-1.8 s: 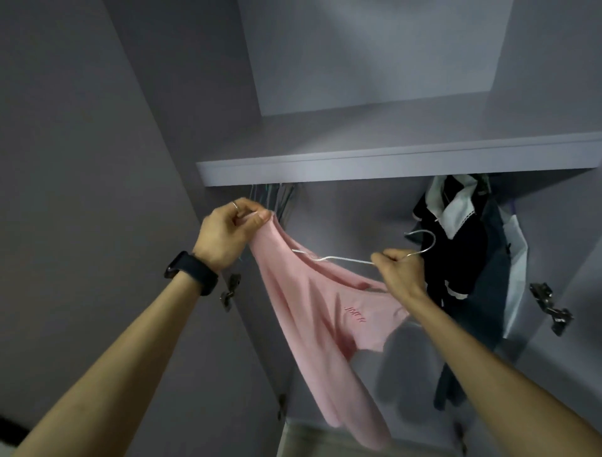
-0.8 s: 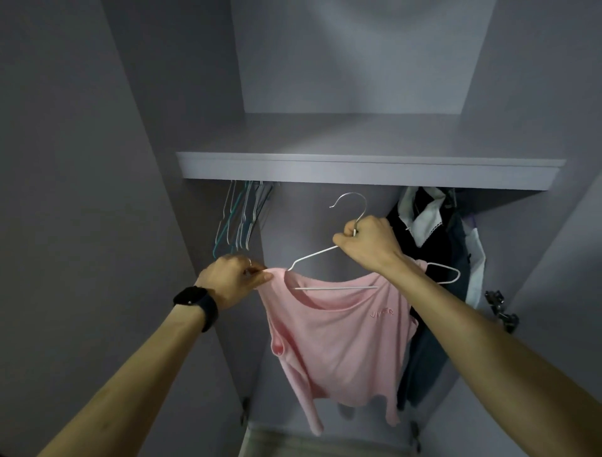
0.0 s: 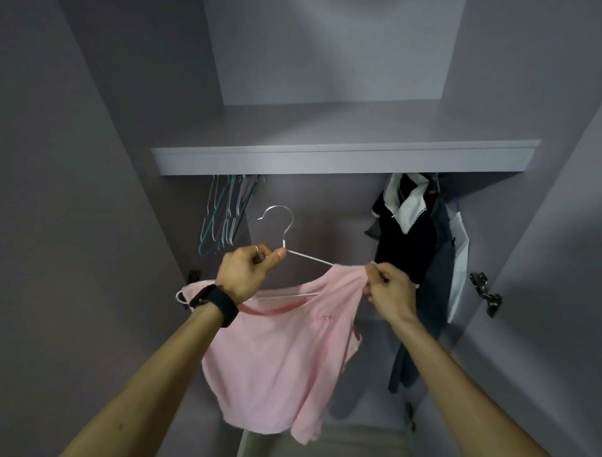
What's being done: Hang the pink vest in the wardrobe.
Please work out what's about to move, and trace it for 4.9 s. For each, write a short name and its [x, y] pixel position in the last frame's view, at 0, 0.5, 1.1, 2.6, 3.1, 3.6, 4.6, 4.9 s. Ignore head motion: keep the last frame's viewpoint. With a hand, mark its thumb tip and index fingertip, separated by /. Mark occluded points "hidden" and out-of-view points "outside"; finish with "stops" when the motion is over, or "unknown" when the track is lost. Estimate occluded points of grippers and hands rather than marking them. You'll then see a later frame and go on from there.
pink vest: [280, 356] [286, 348] [321, 358] [361, 257] [377, 249] [395, 237] [395, 237] hidden
white wire hanger: [282, 271] [286, 269] [313, 278] [388, 210] [399, 205] [420, 199] [420, 199] hidden
left hand: [283, 248]/[271, 269] [286, 248]/[276, 266] [307, 263]/[300, 251] [329, 186]/[316, 153] [324, 193]/[311, 155] [363, 218]/[354, 181] [490, 372]/[509, 357] outside
right hand: [367, 266]/[365, 283] [359, 277]/[351, 268] [377, 300]/[379, 300] [393, 213]/[401, 212] [409, 216]/[416, 213] [473, 240]/[468, 229] [537, 428]/[551, 426] outside

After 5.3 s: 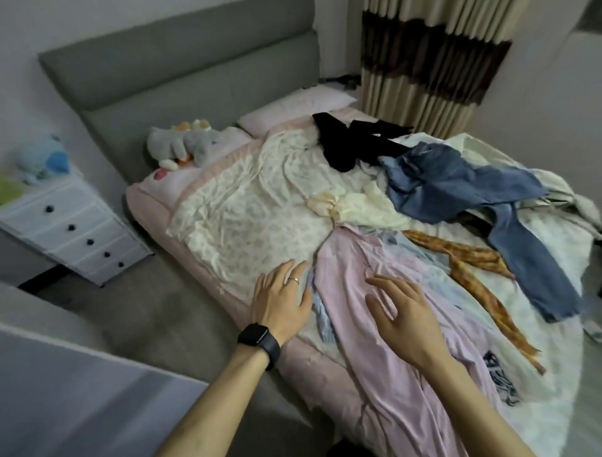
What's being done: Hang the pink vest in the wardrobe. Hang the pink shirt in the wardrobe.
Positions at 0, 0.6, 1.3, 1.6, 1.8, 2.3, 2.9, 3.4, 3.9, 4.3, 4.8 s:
pink striped shirt: [400, 353] [400, 353] [380, 316] [407, 319] [409, 329] [418, 335] [415, 286] [415, 109] [296, 86] [283, 122] [293, 165]
left hand: [307, 288]/[303, 262] [319, 235]/[319, 221] [305, 248]/[304, 240] [347, 233]/[341, 238] [348, 246]/[345, 249] [361, 276]/[356, 280] [399, 186]/[397, 189] outside outside [267, 14]/[241, 18] [190, 65]/[170, 57]
right hand: [369, 297]/[366, 285] [370, 252]/[373, 244] [367, 238]/[370, 241] [350, 262]/[350, 258] [346, 269]/[343, 267] [356, 282]/[352, 279] [399, 208]/[400, 204] outside outside outside outside

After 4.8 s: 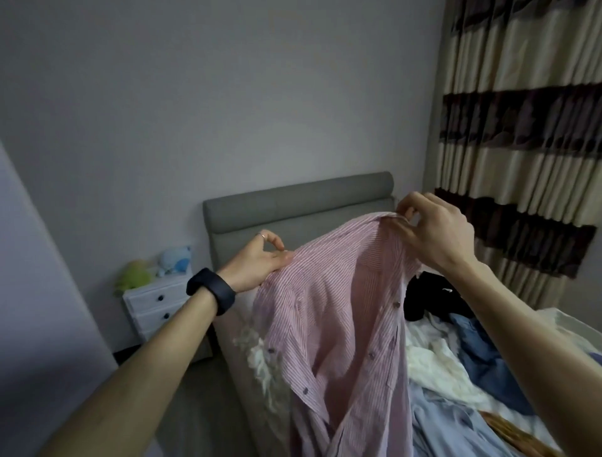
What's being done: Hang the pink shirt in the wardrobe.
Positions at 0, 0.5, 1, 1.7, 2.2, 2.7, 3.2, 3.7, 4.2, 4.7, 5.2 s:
pink striped shirt: [340, 335] [357, 365] [377, 392] [381, 419] [314, 375] outside hidden hidden hidden hidden hidden
left hand: [291, 254]/[282, 250] [339, 337]/[322, 316] [306, 325]/[301, 336] [331, 376]/[323, 355] [177, 338]/[178, 335] outside unknown
right hand: [383, 216]/[401, 215] [383, 241]/[398, 242] [431, 310]/[442, 315] [438, 349]/[439, 345] [345, 293]/[347, 292] [72, 436]/[95, 428] unknown

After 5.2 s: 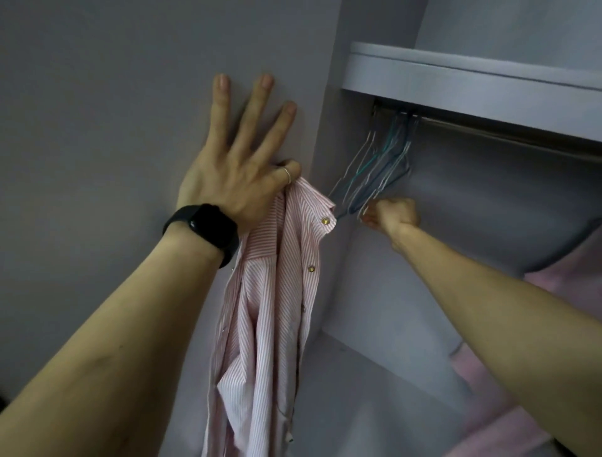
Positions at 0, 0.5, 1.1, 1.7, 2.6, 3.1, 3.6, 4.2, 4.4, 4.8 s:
pink striped shirt: [265, 320] [268, 317] outside outside [584, 454] outside outside outside outside outside
white wire hanger: [388, 179] [465, 191] outside outside outside outside outside outside outside outside
left hand: [289, 170]/[285, 156] [253, 183]/[258, 178] [463, 370]/[460, 349] [501, 409]/[508, 406] [507, 228]/[492, 240] outside/[581, 304] outside outside outside outside
right hand: [373, 212]/[365, 218] [463, 206]/[450, 223] outside outside outside outside outside outside outside outside

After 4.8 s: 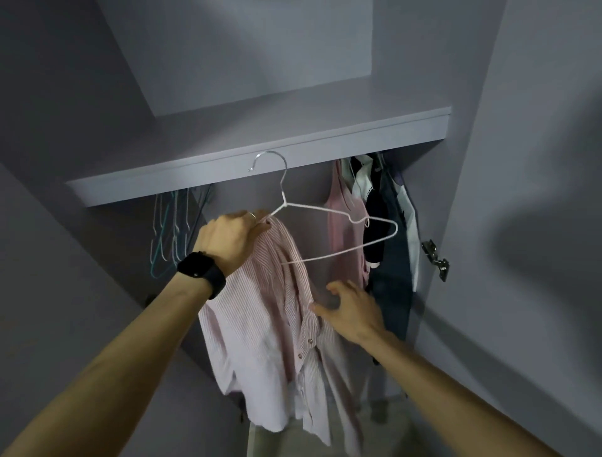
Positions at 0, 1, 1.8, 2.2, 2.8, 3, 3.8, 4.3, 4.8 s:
pink striped shirt: [268, 325] [251, 303] [286, 325] [269, 321] [262, 314] [269, 318] [272, 322] [290, 336] [321, 321]
white wire hanger: [296, 231] [219, 231] [266, 236] [267, 246] [247, 247] [255, 249] [237, 244] [266, 268] [305, 248]
left hand: [267, 221]/[266, 207] [165, 238]/[175, 224] [245, 251]/[247, 241] [222, 259]/[220, 232] [249, 226]/[242, 209] [252, 213]/[256, 221] [231, 203]/[233, 209] [263, 236]/[265, 228] [256, 206]/[240, 165]
right hand: [310, 304]/[326, 291] [307, 195]/[304, 198] [281, 267]/[284, 256] [299, 233]/[307, 236] [272, 232]/[286, 238] [281, 238]/[286, 237] [335, 244]/[344, 251] [317, 272]/[322, 280] [337, 260]/[343, 274]

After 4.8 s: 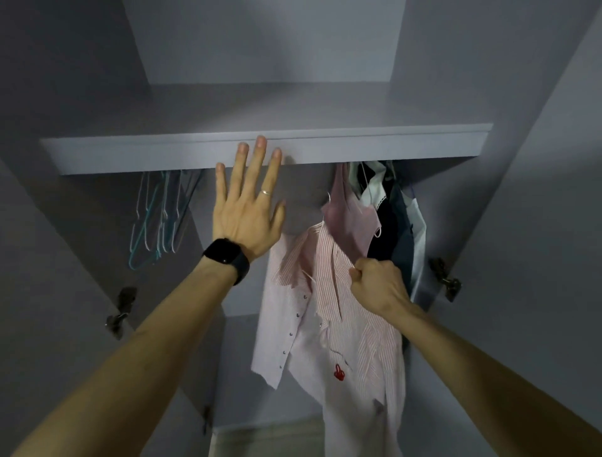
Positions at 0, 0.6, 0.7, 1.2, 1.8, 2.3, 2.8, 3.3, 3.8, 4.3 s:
pink striped shirt: [329, 330] [328, 273] [326, 267] [322, 247] [340, 251] [353, 242] [353, 242] [353, 242] [353, 242] hidden
white wire hanger: [322, 250] [335, 214] [336, 211] [339, 171] [362, 178] hidden hidden hidden hidden hidden
left hand: [282, 197]/[272, 149] [285, 183]/[274, 144] [288, 179]/[276, 140] [283, 190]/[272, 154] [282, 190]/[271, 153] [284, 200]/[270, 152] [333, 282]/[324, 244] [398, 300]/[400, 276] outside unknown
right hand: [356, 267]/[361, 282] [344, 242]/[344, 253] [343, 234]/[342, 246] [344, 189]/[348, 194] [371, 196]/[378, 194] [366, 205]/[365, 196] [419, 287]/[415, 274] [448, 327]/[447, 321] outside unknown

